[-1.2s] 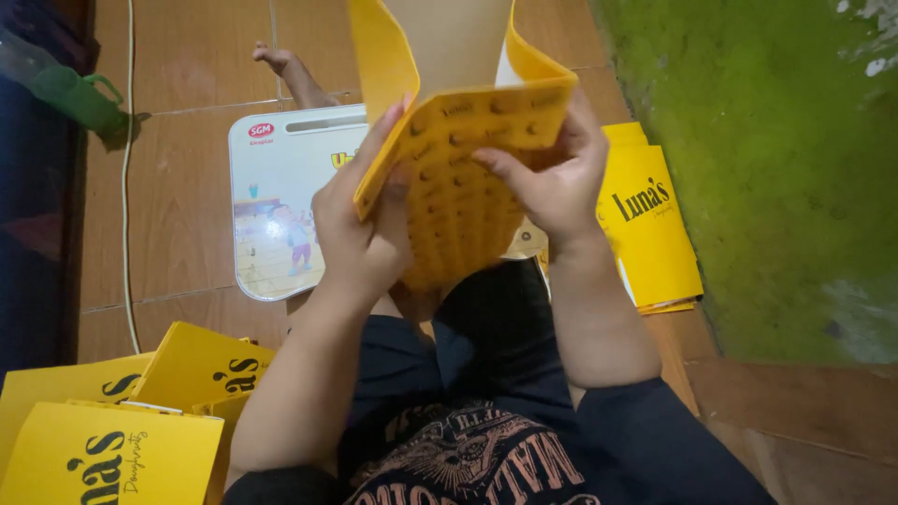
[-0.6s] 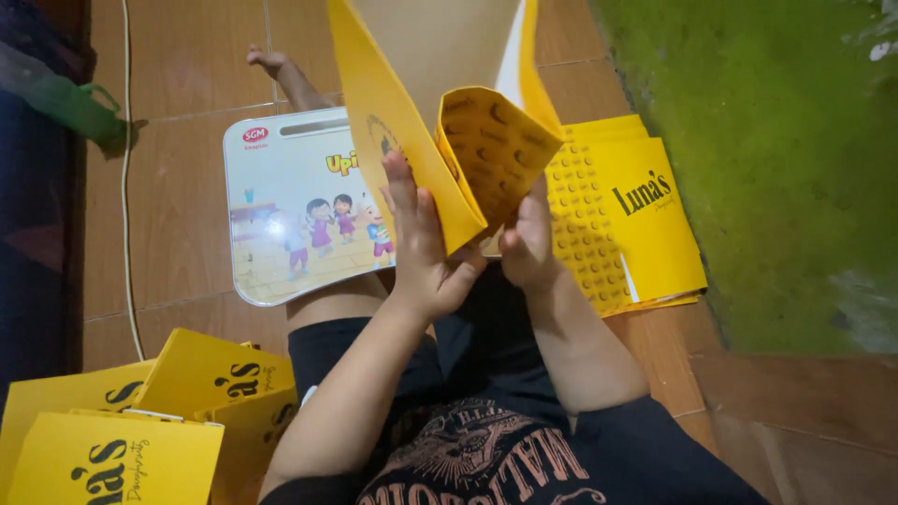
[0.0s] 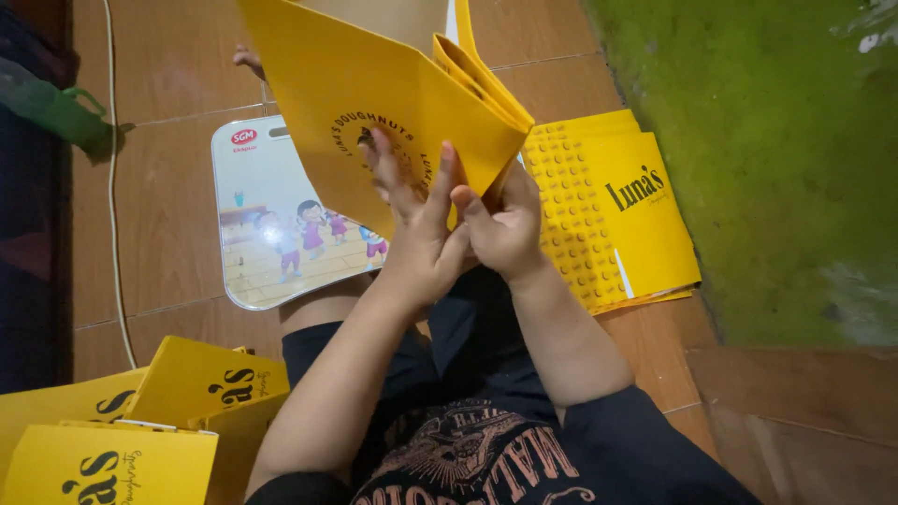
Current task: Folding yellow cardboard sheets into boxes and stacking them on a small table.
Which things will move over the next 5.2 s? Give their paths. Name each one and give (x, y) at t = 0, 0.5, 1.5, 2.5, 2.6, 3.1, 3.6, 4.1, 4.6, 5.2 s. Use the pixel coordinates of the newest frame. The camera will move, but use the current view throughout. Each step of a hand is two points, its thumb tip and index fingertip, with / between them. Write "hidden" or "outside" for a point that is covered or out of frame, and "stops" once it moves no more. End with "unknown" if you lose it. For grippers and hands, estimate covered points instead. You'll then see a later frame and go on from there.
yellow Luna's Doughnuts cardboard bag: (393, 119) (389, 136) (404, 162) (401, 165) (427, 163) (427, 188) (405, 177) (406, 178) (407, 204) (384, 211)
left hand: (465, 212)/(453, 146) (435, 140)/(413, 81) (457, 66)/(441, 75) (457, 78)/(437, 54) (467, 126)/(411, 4) (388, 320)/(381, 221) (345, 196)/(257, 107) (305, 167)/(297, 153) (264, 183)/(275, 160) (196, 37)/(205, 45)
right hand: (462, 198)/(471, 157) (474, 168)/(464, 156) (518, 108)/(496, 129) (437, 183)/(457, 163) (453, 180)/(463, 161) (478, 186)/(481, 168) (458, 185)/(460, 168) (440, 193)/(452, 158) (483, 155)/(525, 122) (465, 201)/(506, 96)

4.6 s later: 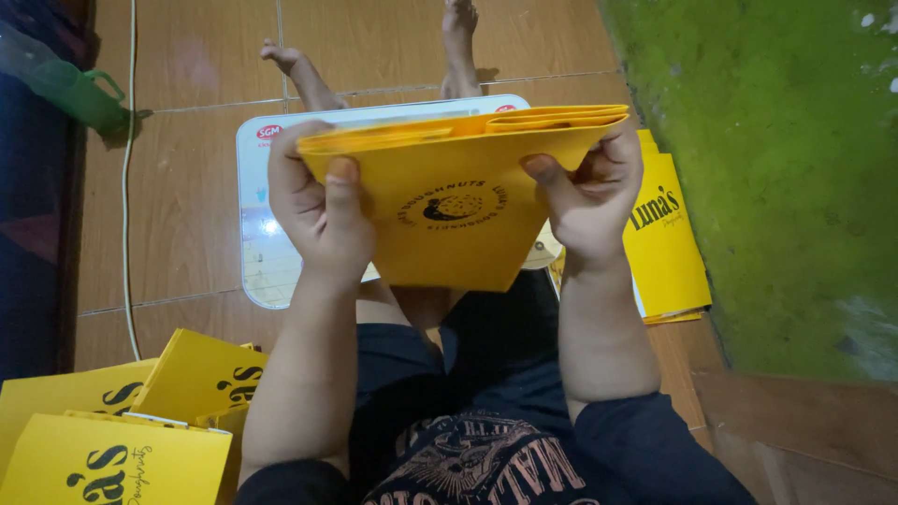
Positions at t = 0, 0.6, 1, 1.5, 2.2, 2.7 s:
yellow Luna's Doughnuts cardboard bag: (452, 199) (425, 205) (434, 235) (452, 240) (438, 230) (438, 222)
left hand: (328, 164)/(336, 145) (274, 23)/(280, 31) (384, 147)/(374, 129) (408, 160)/(398, 129) (431, 213)/(401, 170) (439, 210)/(402, 161)
right hand: (526, 160)/(570, 133) (503, 202)/(552, 106) (462, 201)/(475, 152) (420, 193)/(426, 147) (421, 195)/(409, 153) (438, 212)/(418, 190)

